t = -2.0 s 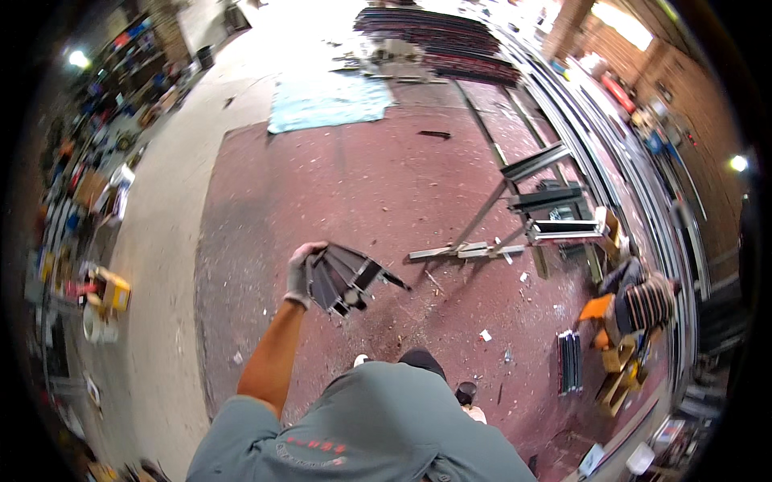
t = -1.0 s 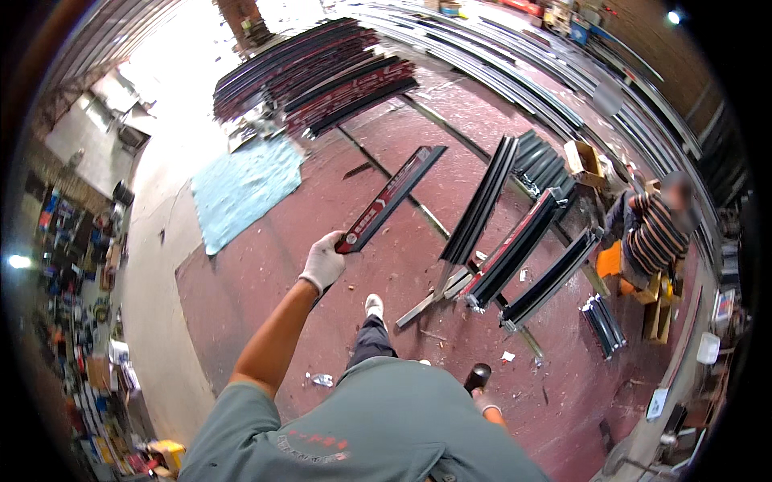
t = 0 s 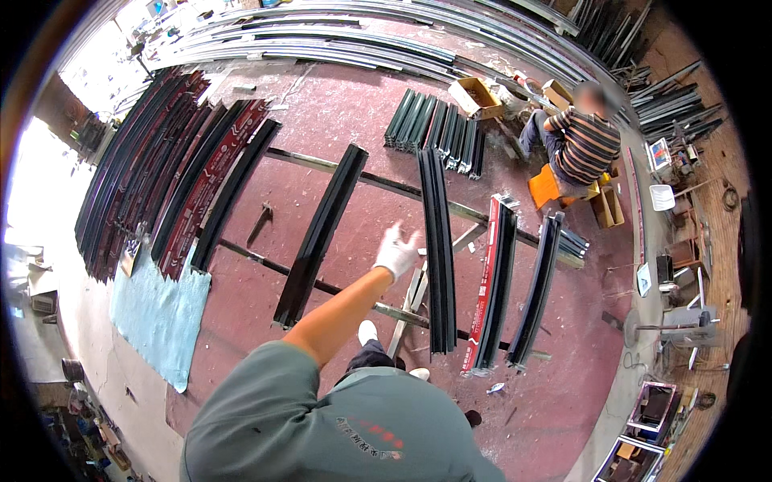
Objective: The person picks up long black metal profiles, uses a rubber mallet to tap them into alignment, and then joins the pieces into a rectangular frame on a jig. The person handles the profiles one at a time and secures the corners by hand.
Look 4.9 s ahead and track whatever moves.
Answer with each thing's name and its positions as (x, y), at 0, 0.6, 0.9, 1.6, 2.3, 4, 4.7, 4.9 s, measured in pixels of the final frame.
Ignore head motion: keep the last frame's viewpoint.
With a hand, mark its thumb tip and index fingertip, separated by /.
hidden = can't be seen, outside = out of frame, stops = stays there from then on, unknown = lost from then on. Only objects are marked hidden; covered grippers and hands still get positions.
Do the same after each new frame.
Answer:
black metal profile with red film: (438, 247) (403, 281) (424, 401) outside outside outside outside outside
black rubber mallet with wooden handle: (472, 419) (494, 435) (546, 408) (434, 452) outside outside outside outside
left hand: (414, 235)/(397, 220) (375, 281)/(372, 258) (383, 398)/(381, 376) outside/(403, 475) outside outside outside outside
right hand: (470, 433)/(472, 440) (481, 441)/(485, 445) (527, 425)/(532, 423) (438, 477)/(438, 465) outside outside outside outside

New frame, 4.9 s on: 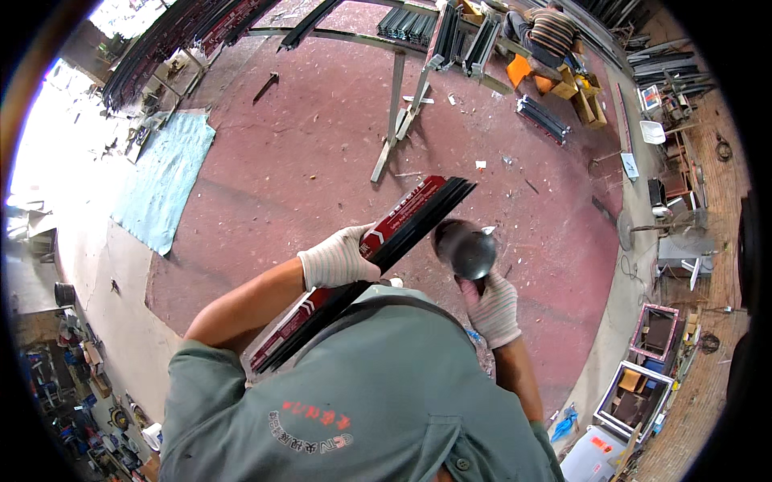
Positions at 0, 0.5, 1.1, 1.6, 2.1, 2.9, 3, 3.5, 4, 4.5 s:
black metal profile with red film: (364, 265) (363, 258) (351, 261) (356, 251) (349, 237) (451, 237) (458, 243) (478, 280) (470, 294) (473, 264)
black rubber mallet with wooden handle: (466, 252) (483, 254) (551, 284) (495, 266) (496, 270) (573, 243) (581, 257) (603, 324) (591, 339) (572, 301)
left hand: (381, 274)/(394, 241) (376, 258)/(385, 235) (366, 266)/(375, 243) (352, 260)/(371, 243) (344, 240)/(380, 232) (415, 268)/(427, 237) (421, 264)/(441, 226) (447, 256)/(478, 225) (446, 274)/(487, 238) (432, 260)/(475, 230)
right hand: (469, 286)/(475, 267) (484, 285)/(488, 276) (511, 303)/(510, 295) (480, 289)/(481, 283) (475, 287)/(480, 278) (527, 246)/(539, 236) (530, 256)/(540, 244) (535, 319)/(558, 300) (511, 342)/(522, 307) (518, 283)/(528, 271)

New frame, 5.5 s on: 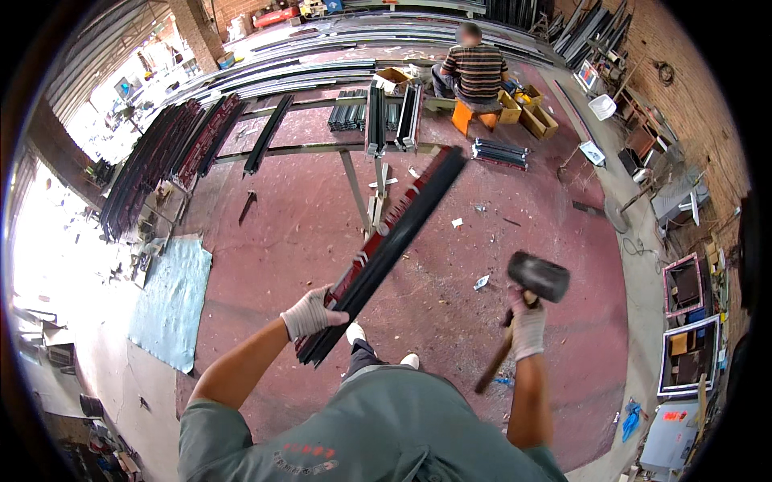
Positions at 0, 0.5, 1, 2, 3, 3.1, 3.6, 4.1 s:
black metal profile with red film: (384, 253) (303, 231) (298, 251) (303, 252) (268, 219) (264, 210) (229, 191) (247, 195)
black rubber mallet with wooden handle: (537, 278) (473, 314) (460, 298) (456, 312) (443, 326) (444, 325) stops
left hand: (345, 319)/(346, 296) (318, 276)/(323, 261) (290, 244)/(310, 244) (289, 241)/(306, 237) (251, 214)/(273, 204) (247, 209)/(273, 198) (220, 197)/(259, 178) (228, 190)/(263, 168)
right hand: (508, 290)/(510, 297) (462, 341)/(469, 335) (453, 329)/(463, 317) (446, 343)/(457, 333) (437, 357)/(450, 346) (438, 356)/(451, 345) (438, 352)/(451, 344) (440, 351)/(455, 341)

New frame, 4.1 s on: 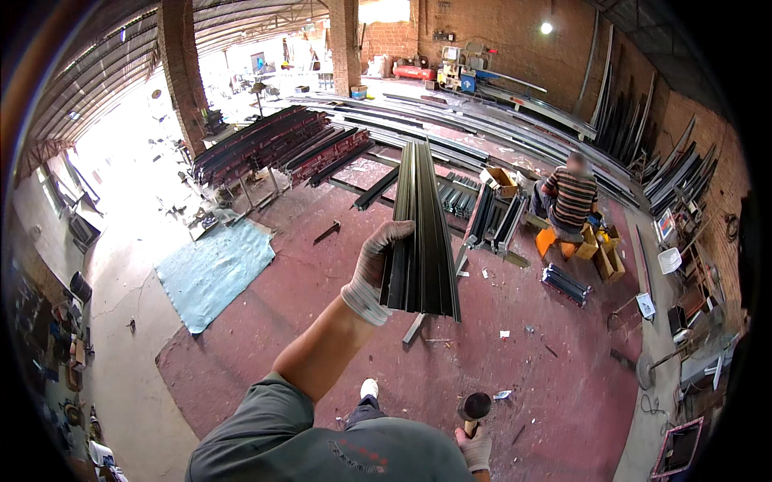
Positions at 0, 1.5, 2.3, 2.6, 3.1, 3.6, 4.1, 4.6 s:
black metal profile with red film: (420, 235) (472, 266) (444, 290) (420, 251) (420, 256) (462, 297) (463, 314) (460, 309)
black rubber mallet with wooden handle: (475, 408) (466, 355) (470, 390) (472, 393) (487, 384) (470, 369) (490, 372) (468, 375)
left hand: (410, 223)/(438, 222) (411, 341)/(428, 309) (402, 342)/(422, 315) (389, 296)/(419, 281) (399, 291)/(415, 273) (416, 348)/(435, 317) (418, 355)/(433, 331) (425, 350)/(441, 326)
right hand: (457, 430)/(472, 428) (469, 377)/(474, 358) (462, 413)/(465, 400) (460, 417)/(470, 398) (473, 409)/(486, 391) (461, 394)/(468, 377) (480, 396)/(487, 385) (456, 394)/(463, 378)

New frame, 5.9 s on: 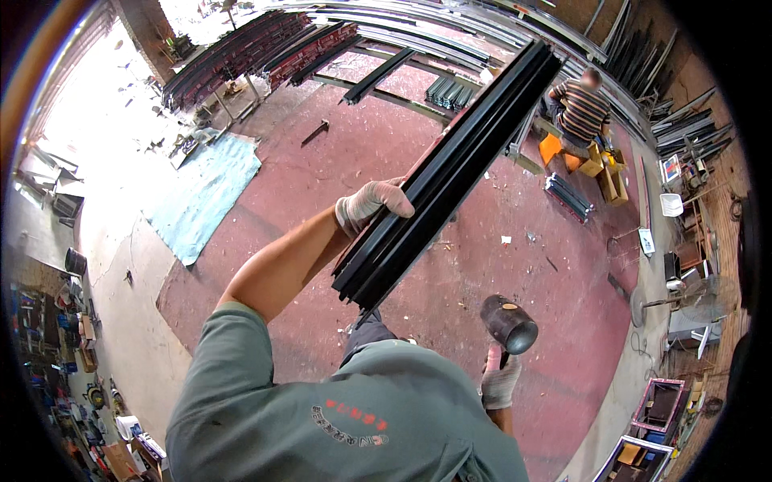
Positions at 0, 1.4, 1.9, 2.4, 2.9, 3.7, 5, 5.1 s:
black metal profile with red film: (446, 175) (472, 228) (463, 247) (445, 259) (442, 175) (411, 136) (513, 132) (518, 134)
black rubber mallet with wooden handle: (508, 325) (475, 290) (506, 309) (526, 315) (527, 327) (536, 329) (512, 370) (508, 374)
left hand: (406, 208)/(447, 199) (439, 274)/(462, 235) (429, 281)/(452, 250) (418, 285)/(441, 264) (412, 208)/(428, 195) (407, 81)/(434, 88) (533, 90)/(546, 115) (539, 95)/(550, 122)
right hand: (494, 348)/(495, 342) (482, 325)/(487, 302) (492, 333)/(499, 318) (509, 337)/(515, 327) (515, 345)/(506, 352) (527, 342)/(519, 349) (489, 375)/(495, 382) (485, 380)/(490, 386)

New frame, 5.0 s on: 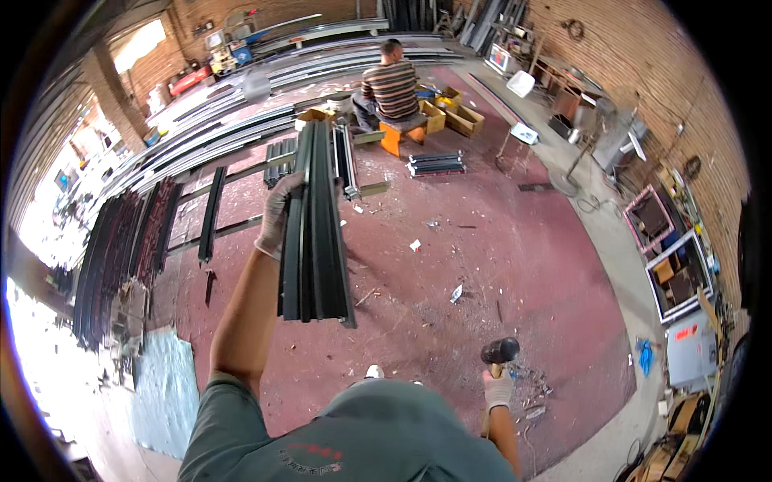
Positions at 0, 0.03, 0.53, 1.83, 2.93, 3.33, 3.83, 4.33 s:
black metal profile with red film: (315, 223) (320, 220) (421, 201) (614, 215) (607, 198) (599, 213) (573, 239) (565, 247)
black rubber mallet with wooden handle: (499, 352) (500, 356) (473, 438) (539, 415) (637, 331) (637, 297) (611, 256) (595, 232)
left hand: (300, 171)/(331, 176) (309, 169)/(340, 177) (429, 156)/(446, 171) (619, 201)/(618, 209) (608, 199)/(606, 200) (602, 214)/(597, 212) (576, 243)/(571, 240) (563, 252)/(560, 243)
right hand: (485, 372)/(496, 371) (486, 377)/(496, 376) (466, 439)/(471, 444) (533, 401)/(532, 408) (634, 338)/(633, 341) (635, 300)/(636, 303) (610, 260)/(612, 263) (595, 241)/(596, 241)

